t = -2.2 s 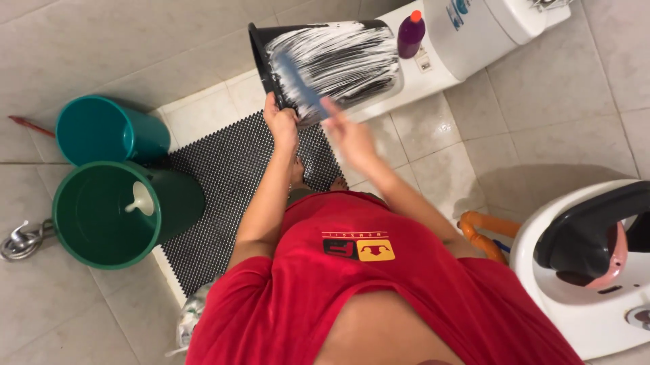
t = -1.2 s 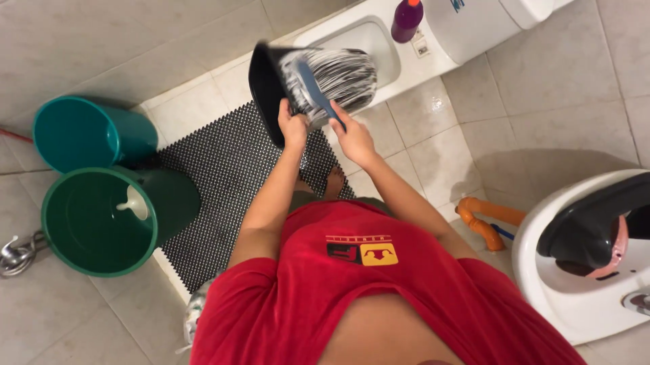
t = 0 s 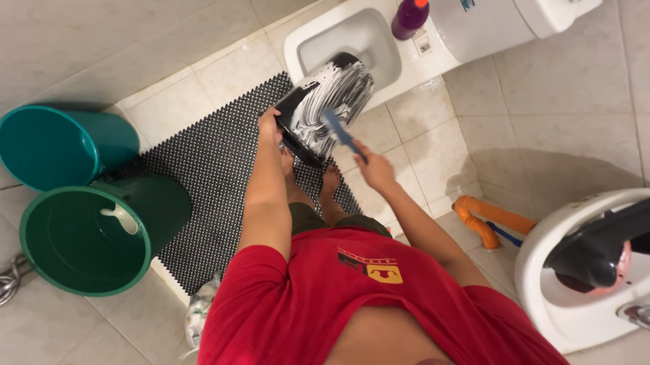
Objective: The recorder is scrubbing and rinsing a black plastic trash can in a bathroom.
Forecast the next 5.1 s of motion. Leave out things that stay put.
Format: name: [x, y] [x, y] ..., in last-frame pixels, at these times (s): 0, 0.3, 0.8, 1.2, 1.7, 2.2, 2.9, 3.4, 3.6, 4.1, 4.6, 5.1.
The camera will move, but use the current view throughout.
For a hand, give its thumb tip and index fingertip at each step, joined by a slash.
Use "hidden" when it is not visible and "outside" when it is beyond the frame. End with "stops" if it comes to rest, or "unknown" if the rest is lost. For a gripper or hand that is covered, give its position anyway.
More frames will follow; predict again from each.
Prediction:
black plastic trash can: [323, 108] [305, 84] [290, 84] [262, 111] [181, 125] [172, 131] [208, 126] [217, 139] [226, 128] [209, 125] [213, 142] [208, 141]
blue scrub brush: [342, 133] [379, 63] [373, 62] [310, 84] [279, 54] [228, 83] [159, 138] [194, 111] [172, 129] [198, 198] [292, 60] [290, 71]
left hand: [279, 110]/[279, 110] [280, 123]/[278, 106] [255, 109]/[263, 96] [205, 136]/[214, 111] [169, 163]/[167, 147] [182, 175]/[177, 169] [215, 179]/[213, 173] [226, 187]/[224, 178] [217, 186]/[215, 179] [204, 175]/[199, 166] [200, 186]/[193, 175] [202, 184]/[192, 173]
right hand: [354, 155]/[355, 139] [377, 104]/[380, 84] [373, 114]/[368, 89] [337, 137]/[337, 108] [300, 103]/[299, 72] [252, 118]/[249, 88] [224, 166]/[208, 132] [244, 142]/[232, 108] [230, 152]/[216, 117] [251, 219]/[231, 187] [303, 93]/[304, 70] [308, 105]/[307, 81]

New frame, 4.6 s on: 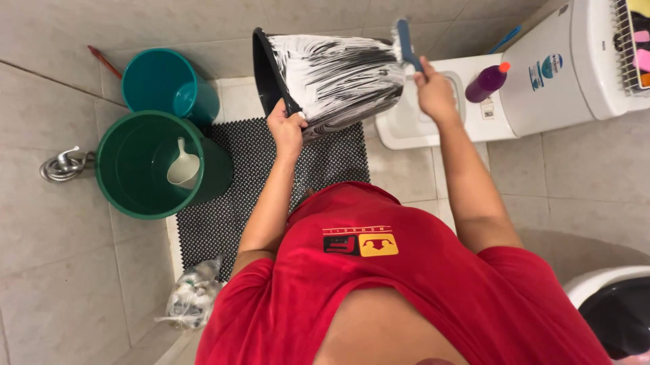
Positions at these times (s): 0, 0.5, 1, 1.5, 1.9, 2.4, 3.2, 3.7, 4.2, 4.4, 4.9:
black plastic trash can: [329, 81] [325, 80] [316, 88] [336, 98] [335, 98] [303, 77] [284, 43] [286, 49] [278, 45] [282, 54] [329, 49]
blue scrub brush: [408, 49] [404, 55] [363, 23] [310, 15] [352, 26] [357, 53] [293, 102] [339, 41] [311, 58] [359, 17] [318, 28]
left hand: [300, 113]/[301, 101] [301, 114]/[300, 100] [307, 120]/[306, 113] [336, 135]/[331, 135] [297, 65]/[308, 65] [277, 72]/[271, 60] [251, 71]/[247, 56] [256, 92]/[250, 85] [271, 101]/[261, 81] [275, 99]/[268, 87] [294, 106]/[300, 88]
right hand: [406, 74]/[411, 61] [407, 84]/[411, 68] [354, 60]/[356, 39] [304, 65]/[314, 57] [329, 79]/[346, 81] [366, 89]/[372, 66] [329, 132]/[327, 102] [362, 83]/[373, 54] [341, 98]/[349, 67] [370, 63]/[377, 32] [353, 68]/[352, 35]

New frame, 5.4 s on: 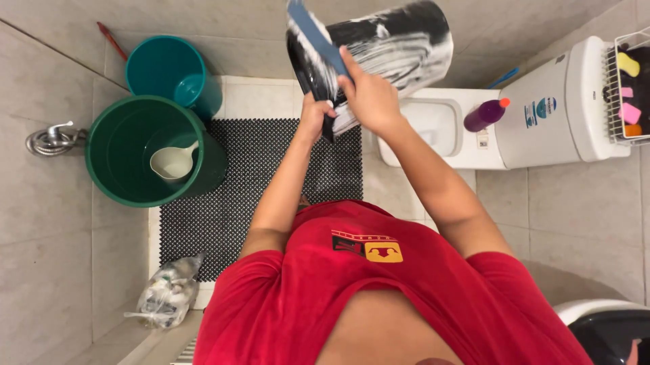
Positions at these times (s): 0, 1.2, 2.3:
black plastic trash can: [368, 61] [316, 62] [324, 78]
blue scrub brush: [317, 41] [398, 50] [355, 44]
left hand: [328, 109]/[333, 92] [286, 87]/[286, 70] [310, 102]/[312, 82]
right hand: [341, 87]/[344, 54] [393, 94]/[395, 81] [365, 85]/[373, 59]

